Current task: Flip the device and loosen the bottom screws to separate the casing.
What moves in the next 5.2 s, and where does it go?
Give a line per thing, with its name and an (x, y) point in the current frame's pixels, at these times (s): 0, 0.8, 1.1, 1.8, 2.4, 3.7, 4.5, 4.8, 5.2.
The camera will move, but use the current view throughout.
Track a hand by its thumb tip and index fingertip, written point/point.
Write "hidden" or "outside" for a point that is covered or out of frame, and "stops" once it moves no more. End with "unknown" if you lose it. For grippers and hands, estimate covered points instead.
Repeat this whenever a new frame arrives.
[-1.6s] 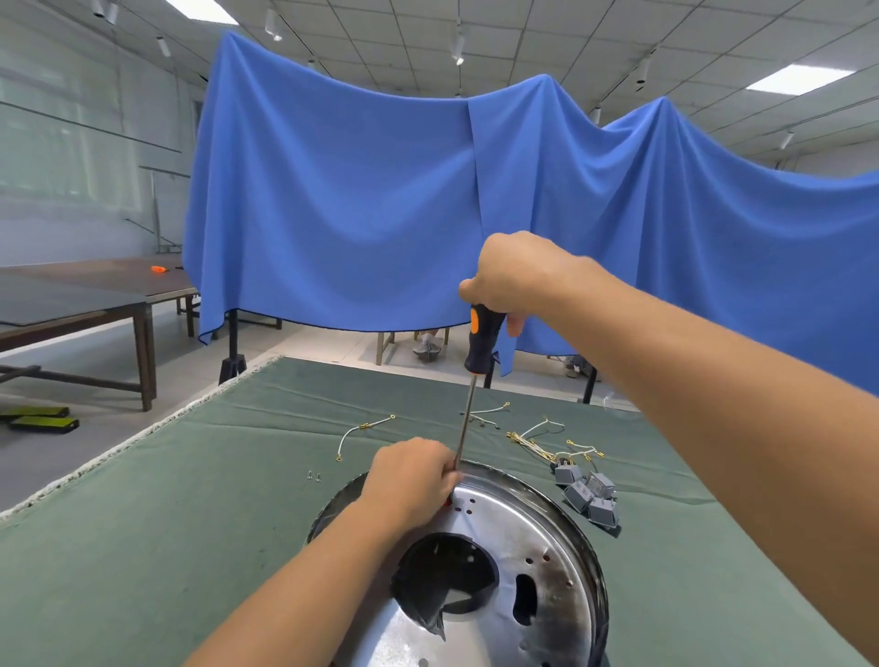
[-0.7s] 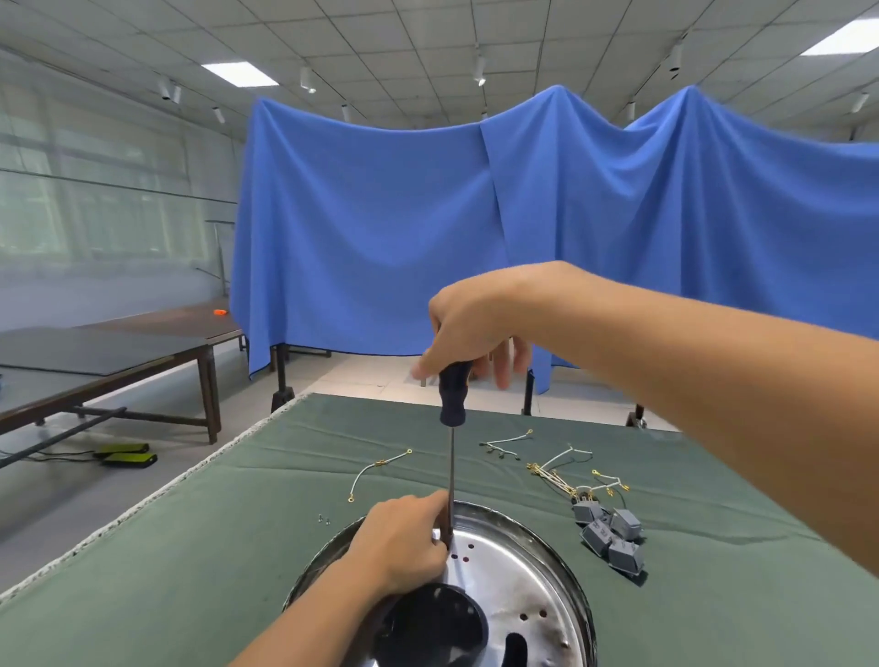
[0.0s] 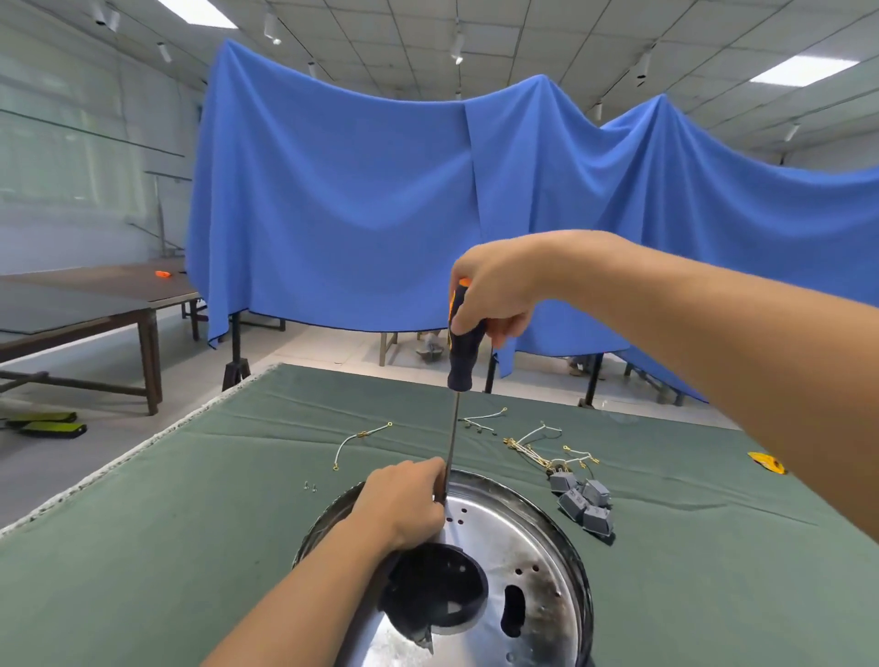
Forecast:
black and orange screwdriver: (460, 378) (468, 386) (468, 383) (459, 380) (466, 382) (461, 389) (478, 388) (476, 387) (500, 345)
right hand: (458, 317)/(467, 323) (475, 309)/(490, 325) (455, 311)/(479, 321) (452, 295)/(466, 307) (444, 320)/(466, 308) (442, 303)/(467, 289) (461, 306)/(488, 296) (456, 322)/(481, 299) (497, 271)/(512, 270)

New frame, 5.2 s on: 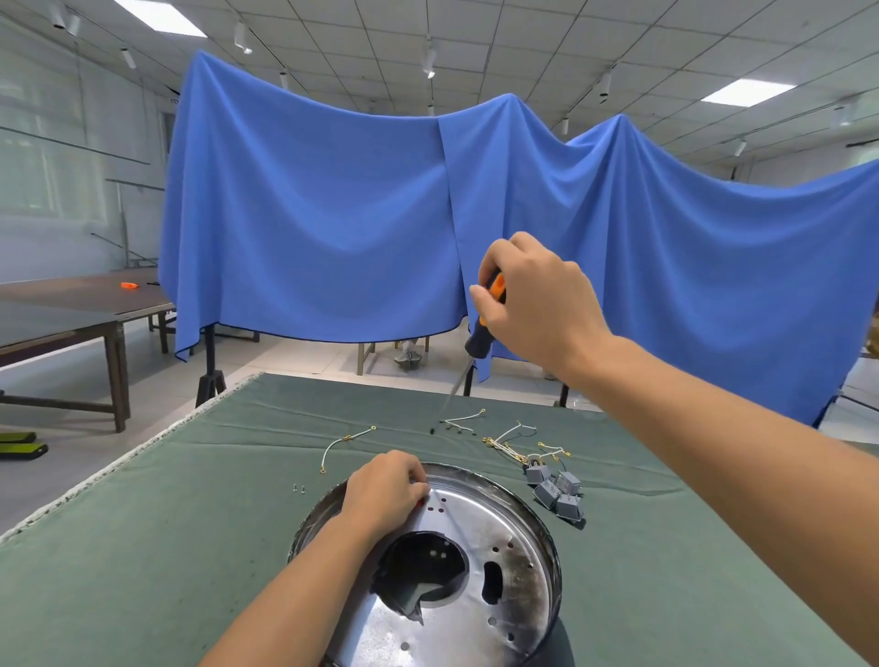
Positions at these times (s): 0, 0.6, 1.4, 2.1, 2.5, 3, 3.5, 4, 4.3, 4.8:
black and orange screwdriver: (478, 345) (445, 461) (431, 471) (424, 473) (425, 473) (451, 464) (477, 454) (482, 449) (481, 443) (510, 432)
round perforated metal casing: (429, 568) (429, 568) (430, 569) (434, 572) (436, 567) (442, 559) (448, 556) (464, 562) (453, 561) (477, 561)
red plastic base ring: hidden hidden (309, 613) (309, 613) (309, 613) (309, 613) (391, 636) (457, 654) (491, 663) outside
left hand: (426, 478)/(425, 483) (405, 473)/(405, 482) (300, 451)/(305, 454) (288, 483)/(297, 481) (275, 479)/(296, 473) (324, 509)/(324, 514) (392, 457)/(405, 450) (344, 502)/(347, 513) (361, 476)/(365, 477) (362, 492)/(368, 504)
right hand: (474, 280)/(488, 279) (452, 450)/(471, 444) (429, 479)/(444, 475) (426, 487)/(444, 486) (425, 487)/(442, 483) (451, 478)/(466, 483) (478, 447)/(477, 430) (489, 443)/(459, 425) (478, 473)/(464, 443) (474, 420)/(477, 422)

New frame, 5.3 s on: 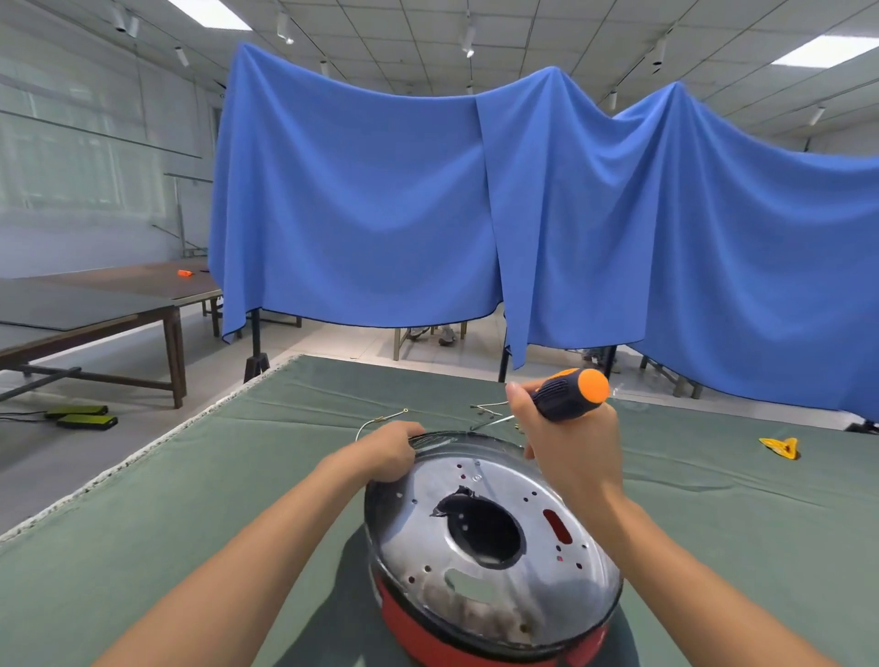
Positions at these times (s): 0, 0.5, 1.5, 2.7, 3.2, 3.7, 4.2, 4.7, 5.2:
black and orange screwdriver: (549, 400) (564, 375) (533, 365) (525, 354) (510, 355) (502, 350) (483, 349) (486, 353) (499, 358)
round perforated metal casing: (492, 539) (475, 542) stops
left hand: (403, 447)/(428, 442) (419, 441)/(430, 428) (481, 464)/(482, 450) (482, 465)/(489, 451) (498, 428)/(502, 432) (496, 428)/(493, 448) (497, 461)/(482, 454) (491, 468)/(482, 458) (476, 465)/(469, 457)
right hand: (508, 384)/(517, 390) (539, 371)/(565, 390) (520, 377)/(549, 383) (508, 363)/(533, 373) (494, 363)/(517, 351) (493, 303)/(507, 301) (473, 291)/(486, 295) (475, 304)/(489, 309) (488, 304)/(512, 318)

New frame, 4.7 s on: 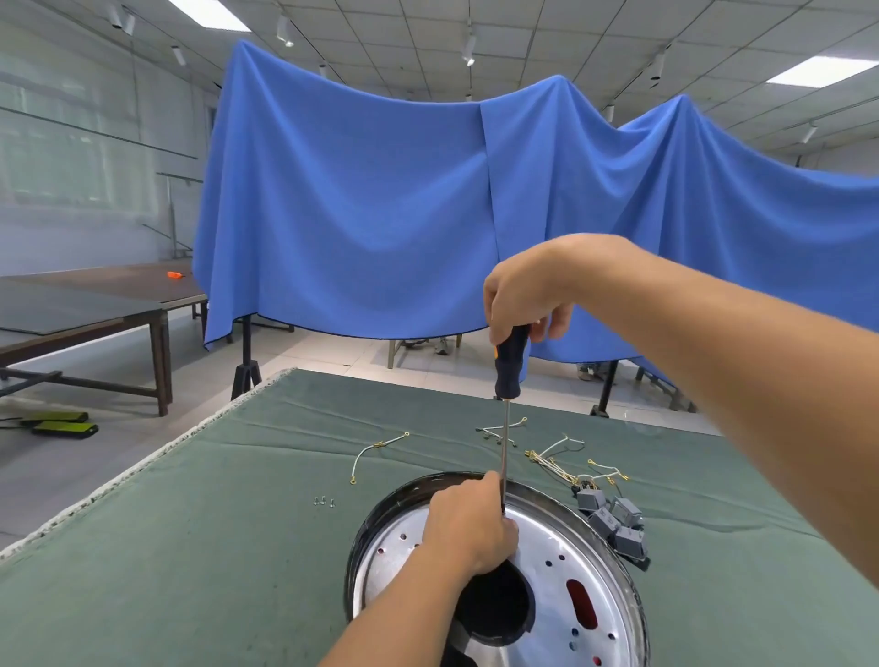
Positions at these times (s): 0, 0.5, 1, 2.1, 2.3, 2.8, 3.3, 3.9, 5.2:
black and orange screwdriver: (507, 385) (524, 393) (512, 389) (524, 387) (539, 387) (534, 386) (527, 388) (521, 388) (518, 389)
left hand: (506, 510)/(495, 498) (490, 507)/(481, 497) (489, 505)/(483, 498) (478, 507)/(503, 496) (483, 504)/(503, 492) (482, 505)/(502, 495) (484, 499)/(497, 487) (482, 504)/(485, 495) (489, 501)/(491, 488)
right hand: (496, 329)/(511, 335) (512, 330)/(540, 348) (478, 333)/(512, 330) (518, 324)/(533, 339) (517, 313)/(559, 335) (531, 325)/(542, 332) (517, 347)/(532, 348) (518, 333)/(527, 335) (505, 332)/(515, 335)

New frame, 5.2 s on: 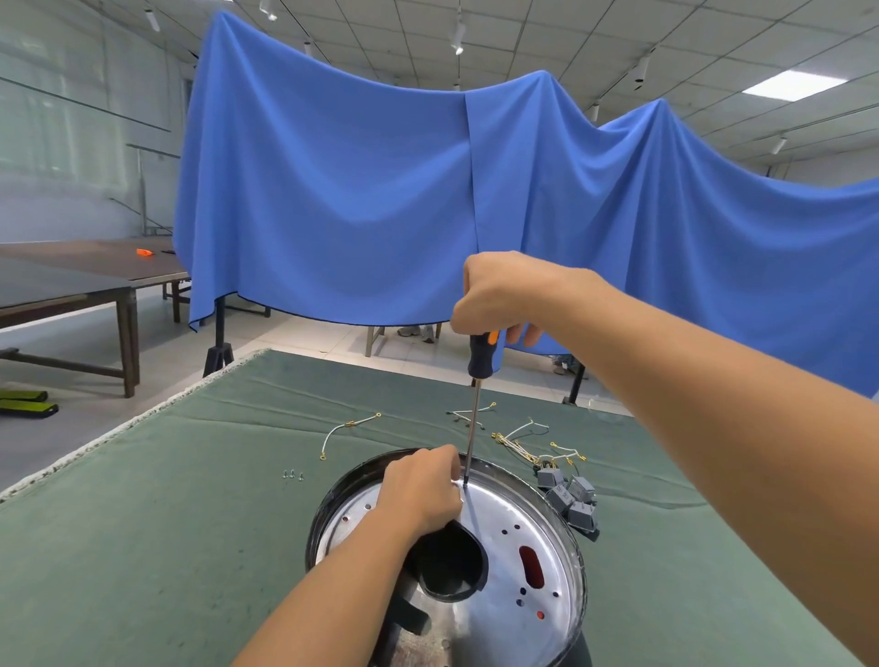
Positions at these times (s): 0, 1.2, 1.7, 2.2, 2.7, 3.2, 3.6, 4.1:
black and orange screwdriver: (481, 366) (493, 341) (491, 402) (453, 473) (441, 475) (441, 474) (442, 474) (453, 473)
round perforated metal casing: (446, 561) (446, 561) (446, 561) (438, 592) (447, 593) stops
left hand: (453, 476)/(456, 464) (458, 465)/(456, 469) (451, 447)/(446, 464) (393, 426)/(390, 437) (265, 486)/(277, 481) (271, 475)/(282, 470) (266, 476)/(276, 460) (345, 497)/(330, 507)
right hand: (470, 313)/(480, 315) (499, 262)/(514, 254) (490, 381)/(519, 377) (454, 471)/(462, 454) (440, 505)/(443, 464) (442, 512)/(448, 475) (444, 511)/(452, 477) (458, 498)/(460, 478)

